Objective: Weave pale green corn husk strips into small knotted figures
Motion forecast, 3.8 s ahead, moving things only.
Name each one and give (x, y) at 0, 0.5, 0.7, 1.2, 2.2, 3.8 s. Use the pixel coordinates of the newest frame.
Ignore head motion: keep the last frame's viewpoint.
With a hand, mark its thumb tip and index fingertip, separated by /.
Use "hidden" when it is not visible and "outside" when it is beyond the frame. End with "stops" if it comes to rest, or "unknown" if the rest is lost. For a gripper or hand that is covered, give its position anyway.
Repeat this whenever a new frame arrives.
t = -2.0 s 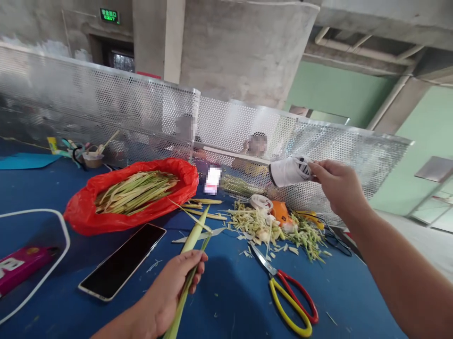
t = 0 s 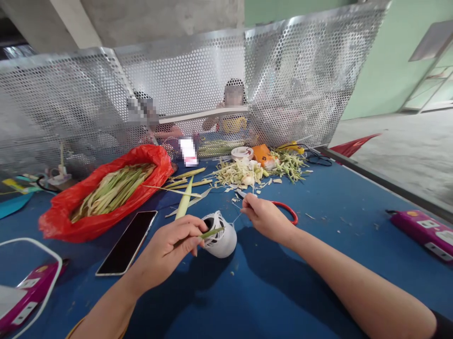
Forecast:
small bunch of green corn husk strips: (207, 234) (202, 234) (208, 241) (201, 200) (196, 327) outside
scissors with red and yellow handles: (282, 209) (282, 209) (282, 209) (282, 209) (282, 209) (202, 310)
left hand: (199, 235)/(202, 249) (194, 235)/(195, 250) (201, 239)/(202, 255) (197, 205)/(198, 214) (207, 278)/(208, 284) (151, 313)/(151, 323)
right hand: (244, 208)/(246, 211) (250, 219)/(252, 227) (263, 217)/(266, 228) (277, 228)/(282, 240) unknown

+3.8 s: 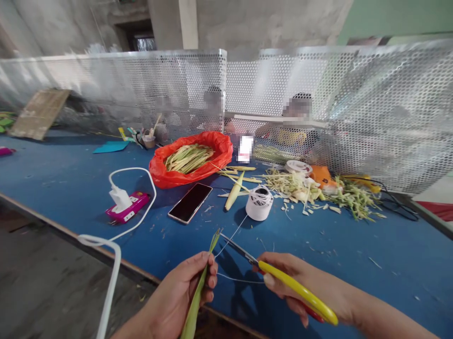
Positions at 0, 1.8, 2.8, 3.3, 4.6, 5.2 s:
spool of white string: (259, 203) (422, 234) (430, 239) stops
small bunch of green corn husk strips: (199, 290) (226, 237) (266, 231) (260, 234) (298, 229) (296, 209)
scissors with red and yellow handles: (273, 273) (310, 244) stops
short piece of white string: hidden (237, 251) (296, 237) (298, 212) (298, 226) (292, 219)
left hand: (213, 256)/(214, 262) (234, 226)/(234, 223) (286, 204)/(285, 210) (276, 204)/(280, 209) (293, 228)/(295, 240) (292, 209)/(292, 220)
right hand: (255, 279)/(253, 279) (418, 225)/(434, 214) (295, 218)/(296, 229) (312, 210)/(314, 221) (310, 221)/(303, 227) (292, 225)/(296, 237)

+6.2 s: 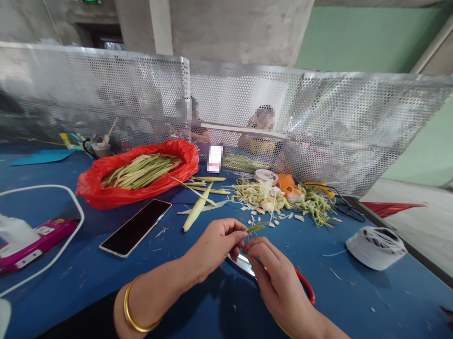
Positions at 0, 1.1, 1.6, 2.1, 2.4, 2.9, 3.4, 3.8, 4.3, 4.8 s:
small bunch of green corn husk strips: (253, 229) (250, 223) (251, 226) (249, 226) (250, 227) (250, 229) (254, 254) (263, 237) (253, 228) (269, 273)
short piece of white string: (247, 240) (247, 238) (246, 239) (244, 240) (243, 241) (247, 240) (256, 246) (255, 254) (246, 237) (267, 247)
left hand: (249, 232)/(249, 236) (246, 225)/(245, 230) (248, 228)/(248, 231) (246, 230)/(247, 232) (246, 231)/(247, 232) (244, 231)/(247, 233) (246, 252)/(253, 261) (255, 240)/(253, 243) (245, 230)/(247, 233) (255, 265)/(260, 272)
right hand: (252, 257)/(247, 269) (255, 251)/(253, 263) (251, 258)/(250, 270) (250, 261)/(243, 274) (250, 263)/(245, 275) (254, 258)/(252, 271) (267, 244)/(263, 258) (257, 242)/(260, 254) (254, 262)/(247, 270) (271, 233)/(272, 246)

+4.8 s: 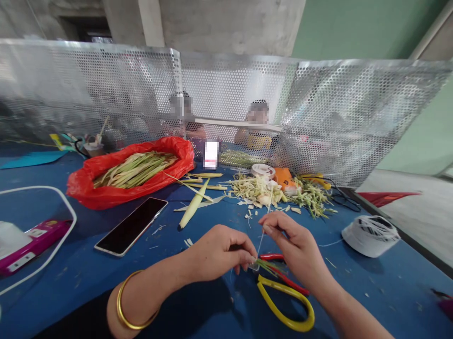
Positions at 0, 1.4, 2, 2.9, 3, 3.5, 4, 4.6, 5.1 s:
small bunch of green corn husk strips: (263, 265) (245, 218) (249, 234) (227, 335) outside (219, 338) (217, 336) (208, 334) (208, 322)
short piece of white string: (261, 240) (243, 231) (244, 234) (227, 265) (227, 265) (224, 265) (222, 267) (221, 264) (220, 268)
left hand: (249, 258)/(255, 265) (241, 220)/(241, 223) (241, 235)/(246, 239) (234, 281)/(241, 277) (230, 288)/(240, 278) (218, 284)/(224, 255) (214, 288)/(224, 280) (216, 284)/(215, 288) (219, 253)/(214, 259)
right hand: (265, 226)/(267, 239) (251, 245)/(246, 257) (246, 259)/(236, 269) (235, 262)/(234, 276) (235, 263)/(234, 275) (234, 263)/(238, 277) (231, 266)/(233, 279) (229, 269)/(236, 280) (226, 268)/(226, 278)

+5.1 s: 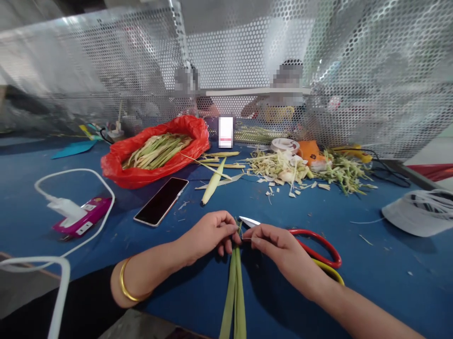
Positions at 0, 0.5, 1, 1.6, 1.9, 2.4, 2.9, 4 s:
small bunch of green corn husk strips: (235, 281) (234, 285) (237, 288) (236, 286) (237, 287) (238, 284) (239, 276) (235, 268)
short piece of white string: (243, 238) (248, 229) (244, 222) (248, 234) (245, 233) (247, 233) (248, 231) (242, 222)
left hand: (241, 225)/(236, 230) (248, 237)/(249, 245) (254, 236)/(253, 242) (251, 230)/(250, 233) (251, 231)/(248, 232) (251, 230)/(247, 230) (246, 235)/(247, 232) (242, 219)/(242, 224)
right hand: (249, 239)/(249, 247) (248, 218)/(251, 230) (253, 219)/(252, 200) (251, 233)/(253, 244) (250, 233)/(254, 238) (253, 237)/(258, 248) (256, 230)/(249, 228) (254, 230)/(243, 228)

